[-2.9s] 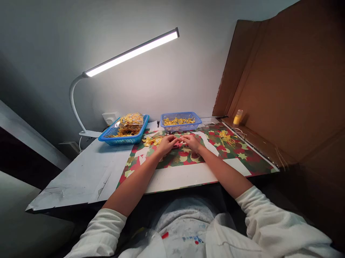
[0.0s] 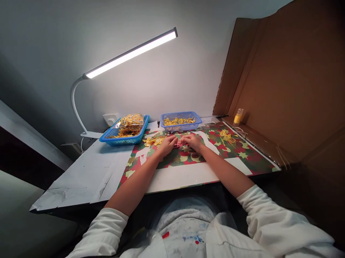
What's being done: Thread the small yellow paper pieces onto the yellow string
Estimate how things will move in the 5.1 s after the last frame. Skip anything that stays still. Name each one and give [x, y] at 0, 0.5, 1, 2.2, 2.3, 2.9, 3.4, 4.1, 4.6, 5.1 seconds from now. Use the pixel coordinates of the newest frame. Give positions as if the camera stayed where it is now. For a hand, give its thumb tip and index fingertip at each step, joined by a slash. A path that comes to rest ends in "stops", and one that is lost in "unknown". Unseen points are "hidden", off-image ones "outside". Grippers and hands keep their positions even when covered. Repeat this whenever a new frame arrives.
yellow string with needle: [179, 139] [179, 139] [179, 139] [179, 139] [179, 140] [179, 135] [179, 137] [180, 137] [180, 136] [168, 132]
left hand: [179, 138]/[175, 145] [178, 138]/[175, 144] [178, 139]/[175, 144] [175, 138]/[172, 143] [174, 138]/[171, 143] [176, 136]/[178, 134] [180, 136]/[175, 141] [181, 137]/[176, 143] [182, 137]/[176, 143] [166, 127]/[166, 134]
right hand: [181, 140]/[181, 144] [181, 140]/[181, 145] [182, 139]/[180, 144] [183, 139]/[182, 144] [183, 139]/[183, 144] [183, 140]/[182, 144] [181, 140]/[179, 141] [183, 139]/[183, 142] [183, 138]/[183, 140] [172, 151]/[175, 147]

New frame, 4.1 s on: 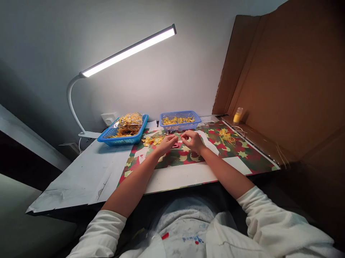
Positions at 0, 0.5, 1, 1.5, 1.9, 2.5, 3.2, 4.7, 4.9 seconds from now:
small thread snips: [175, 146] [175, 146] [169, 147] [178, 140] [178, 132] [177, 134] [179, 135] hidden hidden
yellow string with needle: [179, 137] [179, 135] [167, 132] [163, 130] [169, 131] [171, 132] [172, 132] [193, 136] [195, 138]
left hand: [180, 136]/[175, 143] [181, 136]/[175, 142] [165, 127]/[165, 133] [160, 126]/[161, 132] [169, 129]/[168, 136] [173, 131]/[170, 138] [173, 131]/[170, 138] [188, 142]/[182, 149] [188, 143]/[181, 149]
right hand: [182, 138]/[182, 141] [182, 138]/[182, 140] [171, 151]/[174, 147] [180, 141]/[181, 142] [180, 131]/[180, 139] [179, 131]/[181, 140] [179, 131]/[182, 140] [199, 120]/[200, 127] [204, 119]/[205, 124]

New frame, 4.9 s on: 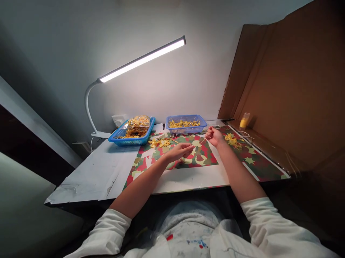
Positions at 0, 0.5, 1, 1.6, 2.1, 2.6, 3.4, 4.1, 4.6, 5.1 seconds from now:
yellow string with needle: [201, 141] [216, 132] [190, 137] [185, 142] [185, 141] [184, 139] [184, 138] [185, 136] [185, 139] [185, 139]
small yellow paper piece: hidden hidden [170, 139] [175, 138] [176, 139] [181, 138] [182, 137] [182, 136] [183, 137] [184, 138]
left hand: [194, 146]/[187, 152] [170, 139]/[170, 140] [168, 143]/[167, 143] [176, 143]/[176, 139] [175, 141]/[175, 142] [182, 140]/[180, 140] [183, 140]/[181, 138] [181, 139]/[178, 138] [182, 141]/[182, 135] [182, 143]/[183, 136]
right hand: [210, 123]/[211, 128] [226, 118]/[225, 123] [191, 134]/[192, 138] [185, 140]/[186, 143] [185, 140]/[186, 144] [185, 138]/[185, 140] [186, 139]/[185, 141] [188, 137]/[186, 139] [186, 142]/[184, 144] [187, 143]/[183, 145]

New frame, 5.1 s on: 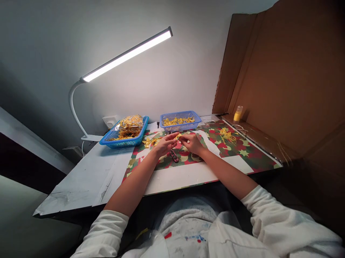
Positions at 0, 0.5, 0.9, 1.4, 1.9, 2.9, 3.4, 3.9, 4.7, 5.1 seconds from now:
left hand: [177, 141]/[178, 133] [177, 141]/[178, 134] [176, 141]/[178, 134] [176, 141]/[178, 134] [176, 142]/[178, 134] [178, 140]/[178, 134] [179, 142]/[180, 137] [181, 145]/[183, 143] [179, 146]/[183, 143] [179, 143]/[181, 139]
right hand: [181, 140]/[178, 143] [181, 141]/[179, 143] [181, 141]/[179, 144] [182, 141]/[179, 144] [181, 141]/[179, 143] [180, 140]/[178, 141] [183, 136]/[182, 137] [180, 143]/[178, 144] [179, 144]/[178, 145] [180, 138]/[179, 139]

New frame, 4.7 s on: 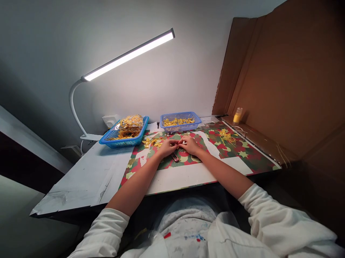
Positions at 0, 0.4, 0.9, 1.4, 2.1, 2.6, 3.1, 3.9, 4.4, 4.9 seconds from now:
yellow string with needle: [180, 142] [180, 137] [180, 137] [180, 136] [220, 122] [205, 127] [199, 127] [191, 132] [181, 140] [180, 140]
small yellow paper piece: hidden hidden hidden hidden hidden hidden hidden [164, 136] [169, 132] [177, 136]
left hand: [179, 146]/[183, 144] [179, 143]/[181, 140] [182, 143]/[183, 140] [181, 146]/[183, 141] [173, 144]/[178, 140] [159, 138]/[160, 136] [172, 140]/[172, 137] [163, 139]/[167, 138] [169, 133]/[170, 132] [179, 135]/[181, 135]
right hand: [179, 145]/[178, 145] [180, 139]/[179, 140] [179, 141]/[178, 143] [179, 138]/[179, 141] [232, 111]/[236, 113] [210, 119]/[211, 119] [201, 124]/[202, 124] [191, 132]/[192, 132] [180, 141]/[181, 141] [179, 141]/[180, 142]

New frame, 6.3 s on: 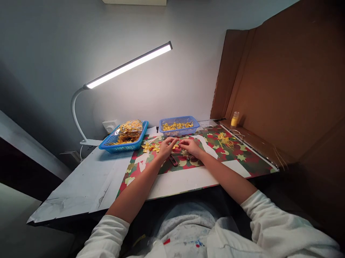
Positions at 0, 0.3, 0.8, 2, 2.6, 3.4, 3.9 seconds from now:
yellow string with needle: [178, 143] [186, 130] [192, 118] [181, 140] stops
left hand: [177, 139]/[179, 142] [174, 148]/[172, 148] [175, 147]/[173, 147] [179, 142]/[175, 140] [180, 143]/[176, 144] stops
right hand: [177, 145]/[179, 145] [188, 128]/[189, 129] [193, 116]/[193, 117] [180, 137]/[181, 139] [180, 138]/[181, 142] [179, 142]/[183, 148] [179, 142]/[185, 148]

